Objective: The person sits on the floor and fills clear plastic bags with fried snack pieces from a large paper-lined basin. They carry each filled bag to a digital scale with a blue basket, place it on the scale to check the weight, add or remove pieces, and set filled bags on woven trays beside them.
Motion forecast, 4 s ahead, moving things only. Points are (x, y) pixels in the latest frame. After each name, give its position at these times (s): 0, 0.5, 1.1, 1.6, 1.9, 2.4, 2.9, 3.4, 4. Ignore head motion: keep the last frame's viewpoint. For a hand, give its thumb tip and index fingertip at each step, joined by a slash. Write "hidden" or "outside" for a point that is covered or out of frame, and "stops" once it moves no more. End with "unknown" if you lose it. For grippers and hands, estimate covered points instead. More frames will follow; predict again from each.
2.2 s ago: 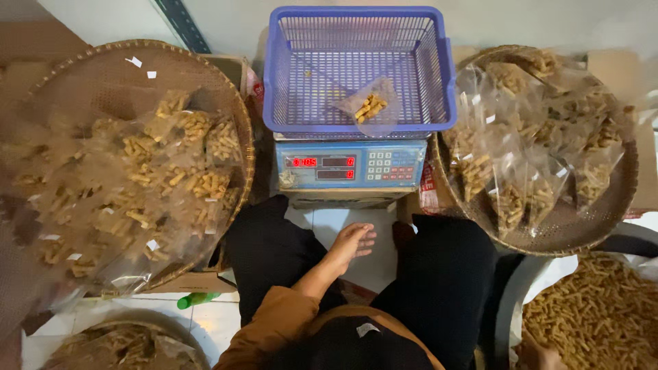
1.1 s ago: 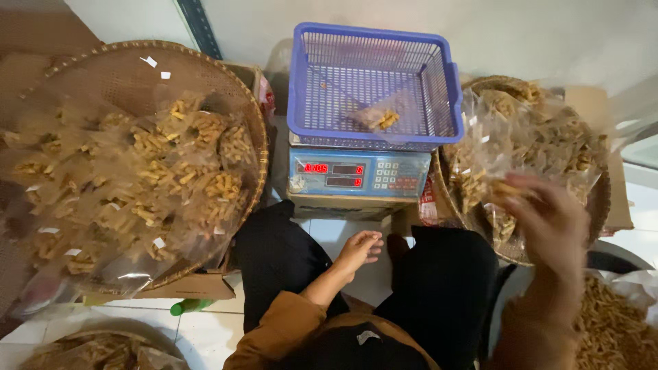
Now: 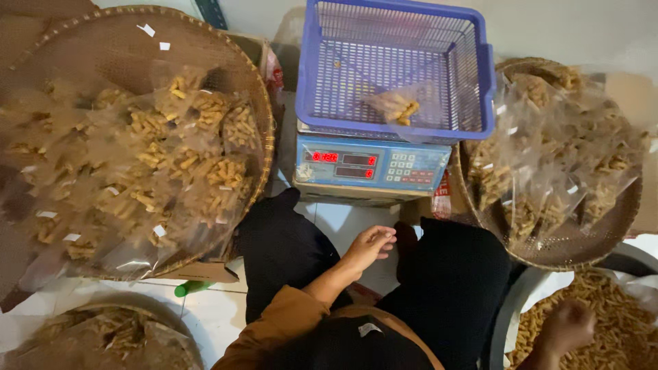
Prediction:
clear bag of fried snacks: (398, 107) (398, 107) (399, 104) (407, 107) (422, 146) (401, 158) (398, 151) (396, 157) (407, 104)
left hand: (387, 234)/(393, 233) (378, 230)/(383, 230) (372, 212)/(379, 209) (365, 143)/(402, 146) (383, 136)/(404, 139) (395, 149)/(397, 138) (391, 155)/(397, 141) (381, 145)/(400, 143) (384, 84)/(412, 100)
right hand: (572, 301)/(572, 302) (549, 280)/(554, 279) (432, 121)/(436, 106) (443, 117)/(438, 108) (473, 190)/(471, 172) (426, 209)/(455, 177) (424, 209)/(443, 176) (433, 202)/(438, 185) (414, 120)/(429, 117)

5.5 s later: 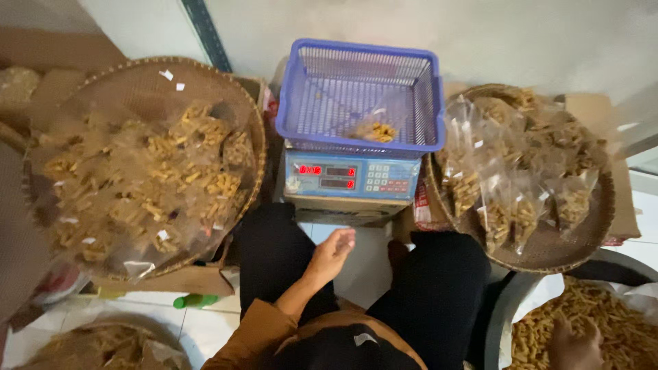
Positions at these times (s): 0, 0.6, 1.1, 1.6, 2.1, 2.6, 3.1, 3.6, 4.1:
clear bag of fried snacks: (376, 129) (385, 127) (283, 63) (152, 115) hidden hidden hidden hidden hidden
clear bag of fried snacks: (574, 203) (574, 203) (574, 203) (574, 203) (574, 203) (574, 203) (574, 203) (583, 181) (587, 195)
left hand: (352, 244)/(353, 232) (383, 116)/(368, 114) (250, 37)/(255, 20) (128, 83)/(127, 81) (283, 141)/(278, 119) (349, 152)/(346, 139) (330, 174)/(335, 164) (316, 159)/(319, 149) (320, 156)/(323, 146)
right hand: (563, 312)/(594, 319) (445, 207)/(447, 201) (460, 208)/(462, 208) (449, 207)/(452, 207) (447, 217)/(450, 214) (472, 232)/(472, 229) (583, 234)/(598, 223) (558, 191)/(558, 191) (630, 200)/(630, 203)

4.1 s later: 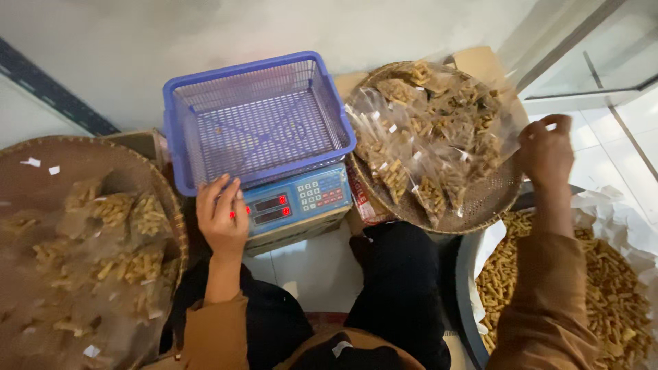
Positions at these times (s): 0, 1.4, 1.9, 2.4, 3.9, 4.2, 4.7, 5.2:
clear bag of fried snacks: (491, 142) (278, 142) (278, 142) (278, 142) (287, 160) (289, 161) (279, 155) (281, 157)
left hand: (236, 193)/(235, 182) (207, 186)/(203, 177) (168, 195)/(166, 185) (212, 192)/(209, 182) (272, 151)/(295, 141) (271, 156)/(293, 147) (262, 153)/(281, 140) (260, 150)/(284, 139)
right hand: (525, 135)/(526, 138) (304, 166)/(311, 158) (495, 188)/(502, 186) (387, 156)/(389, 147) (323, 191)/(323, 171) (314, 200)/(315, 174) (304, 198)/(304, 168) (310, 189)/(306, 173)

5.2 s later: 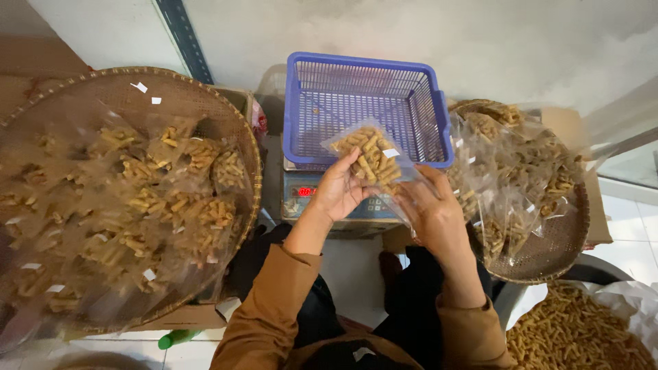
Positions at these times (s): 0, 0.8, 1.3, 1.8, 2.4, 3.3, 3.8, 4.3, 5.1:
clear bag of fried snacks: (372, 160) (376, 145) (378, 148) (372, 147) (372, 147) (310, 98) (36, 57) hidden hidden
left hand: (355, 148)/(377, 144) (347, 139)/(376, 144) (308, 144)/(305, 131) (235, 154)/(227, 143) (235, 148)/(233, 140) (297, 52)/(300, 62) outside (41, 107)/(5, 84) (368, 257)/(381, 248)
right hand: (398, 199)/(401, 184) (401, 155)/(406, 151) (393, 147)/(402, 141) (539, 210)/(548, 204) (595, 315)/(616, 317) (474, 225)/(476, 229) unknown

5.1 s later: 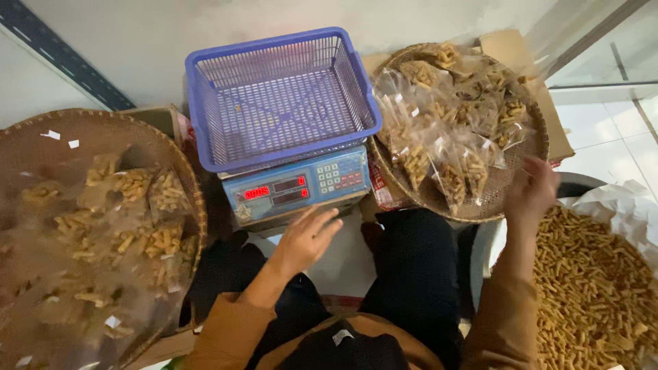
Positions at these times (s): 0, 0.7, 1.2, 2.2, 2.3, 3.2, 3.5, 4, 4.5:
clear bag of fried snacks: (476, 171) (486, 157) (373, 84) (301, 113) (301, 113) (298, 107) (322, 130) (314, 190) (313, 196)
left hand: (331, 234)/(340, 222) (330, 225)/(333, 216) (335, 219)/(337, 212) (341, 222)/(337, 220) (340, 223)/(337, 221) (339, 209)/(339, 205) (307, 182)/(332, 173) (300, 192)/(305, 183) (301, 199)/(299, 191)
right hand: (518, 172)/(520, 162) (505, 148)/(509, 140) (440, 29)/(444, 29) (404, 145)/(413, 138) (412, 147)/(418, 140) (307, 83)/(310, 80) (363, 122)/(365, 121) (373, 198)/(382, 192) (342, 224)/(339, 194)

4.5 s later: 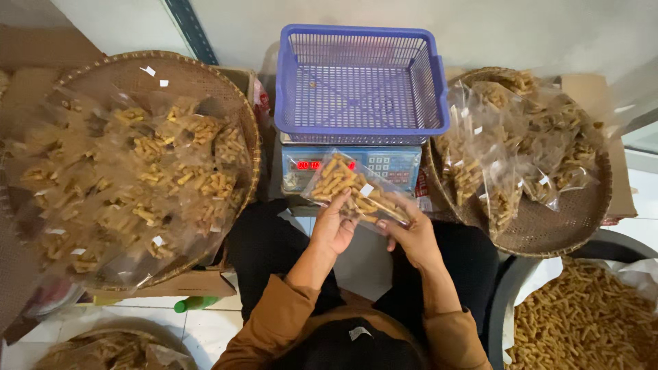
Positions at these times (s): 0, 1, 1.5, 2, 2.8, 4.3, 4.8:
clear bag of fried snacks: (355, 193) (350, 198) (352, 203) (379, 193) (370, 117) (380, 107) (185, 35)
left hand: (347, 190)/(346, 183) (336, 189)/(348, 185) (334, 193)/(349, 190) (354, 172)/(375, 171) (339, 163)/(368, 170) (364, 88)/(361, 93) (139, 13)/(155, 6)
right hand: (380, 224)/(385, 195) (400, 216)/(402, 203) (593, 274)/(610, 276) (460, 232)/(480, 220) (396, 126)/(391, 118) unknown

